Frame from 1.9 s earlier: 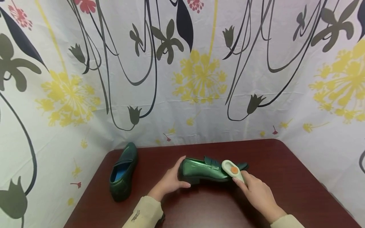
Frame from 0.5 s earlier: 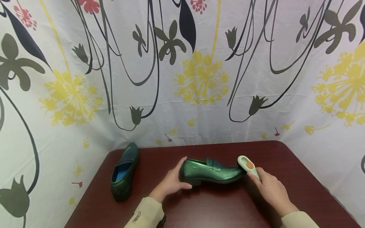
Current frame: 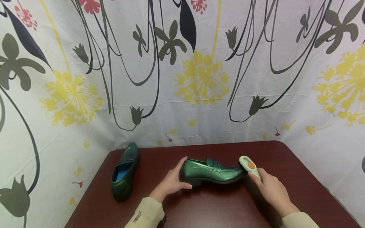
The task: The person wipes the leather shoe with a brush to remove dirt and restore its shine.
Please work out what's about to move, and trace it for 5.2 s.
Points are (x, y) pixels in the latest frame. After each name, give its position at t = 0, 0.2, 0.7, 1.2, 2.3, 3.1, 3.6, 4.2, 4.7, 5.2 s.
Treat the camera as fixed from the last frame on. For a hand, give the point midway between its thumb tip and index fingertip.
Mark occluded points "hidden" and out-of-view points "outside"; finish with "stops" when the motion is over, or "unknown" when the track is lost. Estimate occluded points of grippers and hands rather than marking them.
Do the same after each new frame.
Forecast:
pale green shoe brush with orange button: (251, 166) (249, 167) (248, 169) (245, 170) (226, 173) (210, 172) (199, 172) (192, 172) (188, 171) (194, 173)
right hand: (255, 172) (253, 173) (252, 175) (249, 176) (229, 180) (215, 179) (205, 181) (199, 179) (196, 177) (201, 180)

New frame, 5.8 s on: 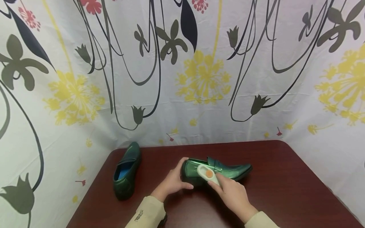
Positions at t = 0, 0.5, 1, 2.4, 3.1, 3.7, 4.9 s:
green leather loafer: (217, 170) (213, 165) (213, 172) (217, 180) stops
pale green shoe brush with orange button: (209, 174) (222, 175) (229, 176) (255, 175) (231, 169) (244, 172) (257, 170)
left hand: (194, 172) (195, 172) (196, 172) (197, 179) (197, 183) (197, 180) (194, 174)
right hand: (215, 182) (227, 183) (235, 184) (260, 182) (237, 176) (250, 177) (264, 177)

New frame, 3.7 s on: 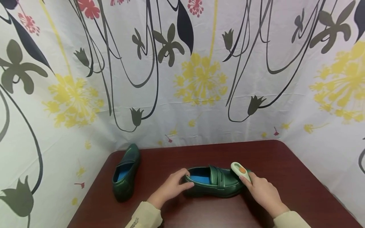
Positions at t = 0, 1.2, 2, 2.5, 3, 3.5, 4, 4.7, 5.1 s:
green leather loafer: (217, 182) (217, 182) (217, 174) (216, 173) (214, 172) (213, 173) (211, 175) (216, 170) (216, 169)
pale green shoe brush with orange button: (242, 171) (254, 169) (256, 166) (257, 166) (253, 166) (251, 166) (215, 163) (188, 171) (192, 170)
left hand: (196, 180) (192, 174) (191, 170) (192, 172) (192, 174) stops
right hand: (247, 176) (261, 176) (262, 173) (261, 174) (258, 174) (256, 173) (223, 169) (197, 174) (201, 173)

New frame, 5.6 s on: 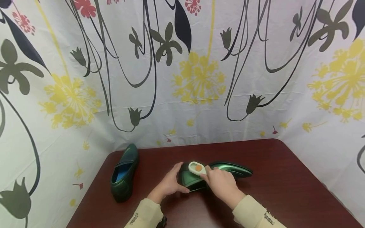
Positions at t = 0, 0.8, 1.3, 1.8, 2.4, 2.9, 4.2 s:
green leather loafer: (215, 167) (210, 176) (213, 174) (213, 174) (213, 174) hidden (213, 167)
pale green shoe brush with orange button: (198, 168) (213, 166) (231, 166) (247, 169) (250, 168) (238, 165) (203, 169)
right hand: (207, 173) (222, 170) (240, 170) (256, 173) (258, 172) (246, 168) (211, 173)

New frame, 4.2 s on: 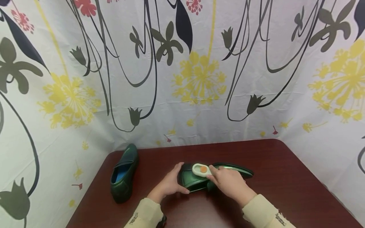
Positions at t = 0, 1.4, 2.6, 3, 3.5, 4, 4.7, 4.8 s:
pale green shoe brush with orange button: (203, 170) (196, 173) (234, 170) (242, 171) (248, 173) (247, 170) (222, 165) (217, 165)
right hand: (211, 173) (205, 178) (241, 173) (251, 176) (257, 178) (255, 175) (230, 168) (226, 168)

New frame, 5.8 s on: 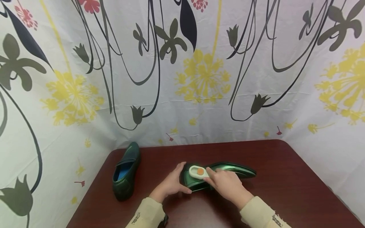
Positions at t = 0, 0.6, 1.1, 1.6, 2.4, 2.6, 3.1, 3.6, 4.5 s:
green leather loafer: (218, 168) (218, 169) (218, 169) (219, 167) (216, 176) (216, 175) (216, 173) (215, 169) (215, 161)
pale green shoe brush with orange button: (200, 172) (189, 176) (194, 174) (205, 170) (227, 168) (234, 168) (250, 167) (257, 163) (257, 171)
left hand: (192, 176) (192, 176) (192, 176) (192, 176) (192, 176) (192, 176) (193, 173) (195, 166) (197, 159)
right hand: (209, 175) (198, 178) (203, 178) (215, 174) (236, 172) (243, 172) (259, 172) (265, 169) (265, 178)

